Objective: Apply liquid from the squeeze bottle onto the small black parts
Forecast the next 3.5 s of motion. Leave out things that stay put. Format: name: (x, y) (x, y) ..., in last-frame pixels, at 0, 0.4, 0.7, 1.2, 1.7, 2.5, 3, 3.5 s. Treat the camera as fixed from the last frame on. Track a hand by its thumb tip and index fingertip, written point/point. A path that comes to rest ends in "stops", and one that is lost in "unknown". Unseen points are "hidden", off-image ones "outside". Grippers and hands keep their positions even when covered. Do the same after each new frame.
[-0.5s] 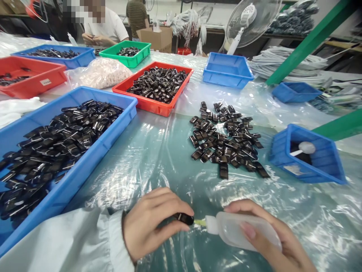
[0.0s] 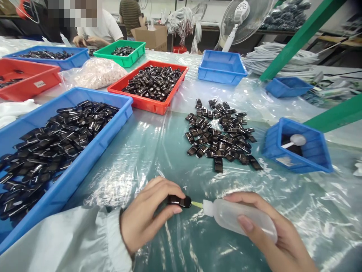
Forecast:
translucent squeeze bottle with yellow nozzle: (240, 218) (238, 217) (240, 219) (253, 209) (238, 179) stops
small glossy black part: (180, 201) (181, 205) (183, 209) (170, 184) (166, 178) (179, 201) (179, 215) hidden
left hand: (179, 204)/(187, 199) (179, 207)/(190, 199) (180, 210)/(192, 203) (169, 189)/(177, 174) (166, 183)/(174, 173) (174, 201)/(185, 191) (170, 223)/(186, 207) (85, 128)/(56, 99)
right hand: (235, 210)/(225, 203) (235, 203)/(225, 204) (236, 205)/(227, 207) (254, 201)/(239, 188) (250, 193)/(264, 184) (184, 205)/(190, 209) (180, 220)/(180, 204) (250, 184)/(283, 160)

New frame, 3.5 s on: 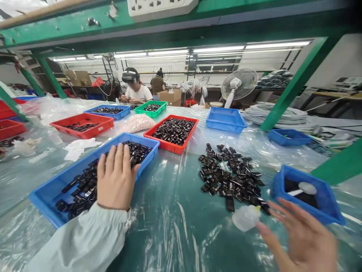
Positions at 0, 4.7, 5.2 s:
left hand: (142, 163)/(133, 147) (190, 228)/(200, 219) (190, 230)/(199, 223)

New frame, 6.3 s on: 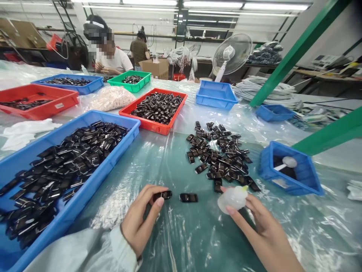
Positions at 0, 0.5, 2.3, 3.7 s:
translucent squeeze bottle with yellow nozzle: (233, 199) (233, 203) (233, 203) (229, 215)
small glossy black part: (189, 198) (189, 198) (189, 198) (167, 210)
left hand: (161, 196)/(167, 190) (162, 198)/(170, 195) (154, 189)/(157, 166) (186, 201)/(173, 226)

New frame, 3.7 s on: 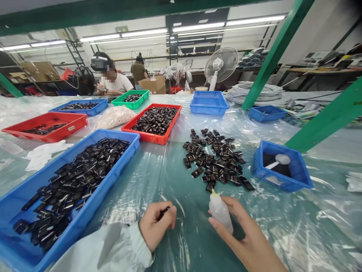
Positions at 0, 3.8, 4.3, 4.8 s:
translucent squeeze bottle with yellow nozzle: (220, 212) hidden hidden (225, 233)
small glossy black part: (165, 212) (176, 223) stops
left hand: (180, 202)/(172, 227) (176, 225)/(185, 212) (177, 227)/(186, 214) (176, 224)/(185, 211)

